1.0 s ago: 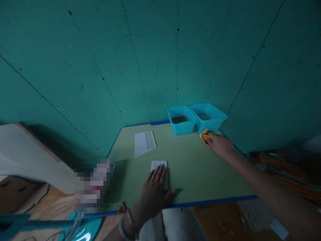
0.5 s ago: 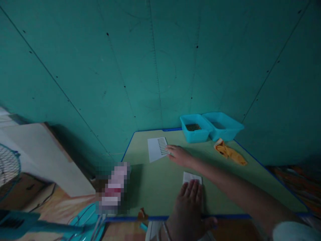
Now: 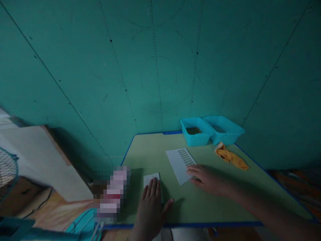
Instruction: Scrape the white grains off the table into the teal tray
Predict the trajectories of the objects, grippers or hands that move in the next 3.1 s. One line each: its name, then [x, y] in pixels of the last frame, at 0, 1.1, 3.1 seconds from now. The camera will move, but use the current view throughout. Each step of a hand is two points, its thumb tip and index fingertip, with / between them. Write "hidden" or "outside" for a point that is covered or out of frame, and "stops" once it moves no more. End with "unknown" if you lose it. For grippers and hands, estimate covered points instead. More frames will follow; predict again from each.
white card with a row of dark stripes: [182, 164] [203, 161] [204, 160]
small white rectangular pad: [151, 181] [174, 167] hidden
left hand: [169, 201]/[160, 178] [191, 192]/[181, 168] unknown
right hand: [191, 179]/[185, 171] [213, 174]/[207, 169] [214, 173]/[208, 170]

